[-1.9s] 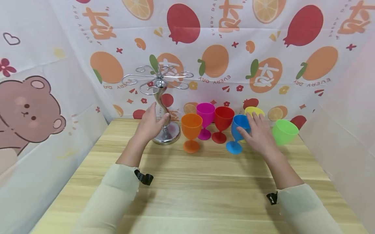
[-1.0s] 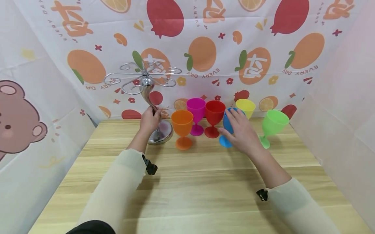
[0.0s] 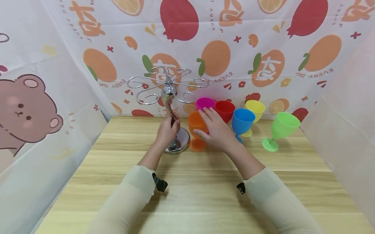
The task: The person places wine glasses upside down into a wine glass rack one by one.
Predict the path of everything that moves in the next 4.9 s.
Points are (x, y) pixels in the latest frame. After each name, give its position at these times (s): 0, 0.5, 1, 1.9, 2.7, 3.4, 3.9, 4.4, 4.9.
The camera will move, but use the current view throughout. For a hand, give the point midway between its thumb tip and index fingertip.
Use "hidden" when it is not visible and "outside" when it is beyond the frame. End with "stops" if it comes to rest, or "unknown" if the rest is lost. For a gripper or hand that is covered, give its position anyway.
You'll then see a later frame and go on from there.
chrome wine glass rack: (168, 103) (175, 110) (180, 113) (181, 113) (183, 111) stops
orange plastic wine glass: (196, 127) (196, 127) (209, 135) (221, 137) (221, 133) (219, 132) (215, 134) stops
left hand: (167, 122) (174, 127) (178, 131) (179, 130) (170, 126) (189, 142) (207, 141) (205, 140) (203, 135)
right hand: (186, 121) (183, 125) (192, 132) (212, 123) (224, 117) (226, 116) (220, 119) stops

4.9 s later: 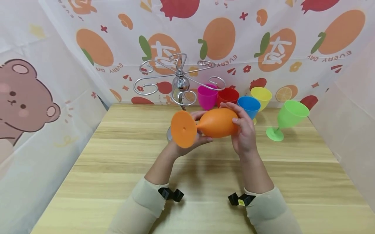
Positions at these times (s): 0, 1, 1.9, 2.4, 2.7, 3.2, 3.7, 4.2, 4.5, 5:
orange plastic wine glass: (213, 124) (204, 121) (198, 117) (196, 116) (196, 114) (195, 116) (196, 118) (197, 119) (197, 120) (193, 124)
left hand: (203, 125) (190, 116) (179, 110) (178, 112) (177, 110) (179, 114) (180, 116) stops
right hand: (219, 109) (206, 119) (196, 123) (196, 122) (200, 119) (202, 118) (202, 119) (198, 122) (197, 123) (191, 129)

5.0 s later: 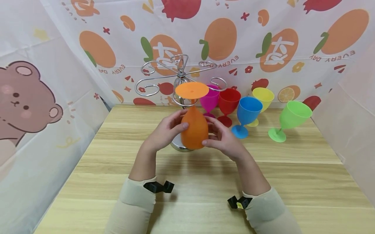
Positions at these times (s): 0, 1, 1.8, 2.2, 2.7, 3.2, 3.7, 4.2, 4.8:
orange plastic wine glass: (194, 125) (192, 125) (191, 126) (191, 126) (191, 127) (191, 127) (195, 125) (207, 118) (207, 113)
left hand: (181, 117) (180, 118) (171, 110) (164, 103) (183, 116) (186, 121) (180, 121) (183, 121) (183, 122)
right hand: (192, 129) (189, 128) (187, 129) (189, 128) (190, 128) (191, 129) (193, 127) (200, 117) (197, 110)

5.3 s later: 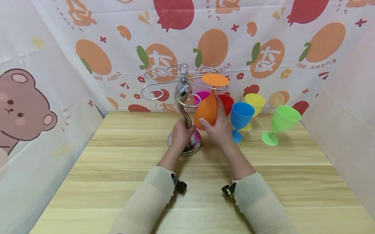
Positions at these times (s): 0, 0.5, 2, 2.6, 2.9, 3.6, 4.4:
orange plastic wine glass: (207, 110) (208, 107) (214, 106) stops
blue plastic wine glass: (241, 118) (241, 118) (241, 118) (241, 118) (235, 118) (236, 119) (249, 127)
right hand: (197, 107) (200, 103) (225, 98) (222, 104) (223, 106) (226, 109) (244, 110)

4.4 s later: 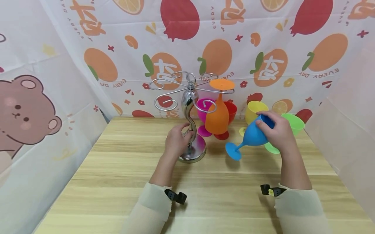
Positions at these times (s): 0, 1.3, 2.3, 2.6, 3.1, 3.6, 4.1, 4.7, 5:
blue plastic wine glass: (254, 135) (238, 135) (225, 137) (222, 136) (220, 136) (215, 138) (217, 134) (219, 128) (219, 128)
left hand: (182, 128) (183, 129) (208, 144) (205, 141) (198, 134) (195, 133) (196, 129) (200, 128) (201, 128)
right hand: (247, 117) (242, 117) (230, 118) (227, 120) (219, 129) (208, 138) (209, 132) (214, 126) (213, 125)

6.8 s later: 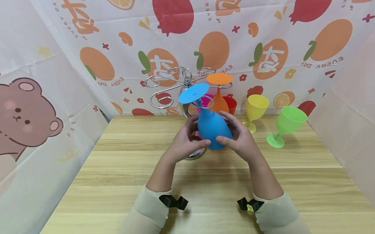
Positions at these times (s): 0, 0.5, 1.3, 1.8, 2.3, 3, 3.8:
blue plastic wine glass: (212, 125) (211, 127) (210, 127) (207, 128) stops
right hand: (209, 124) (208, 126) (207, 125) (204, 127) (202, 129) stops

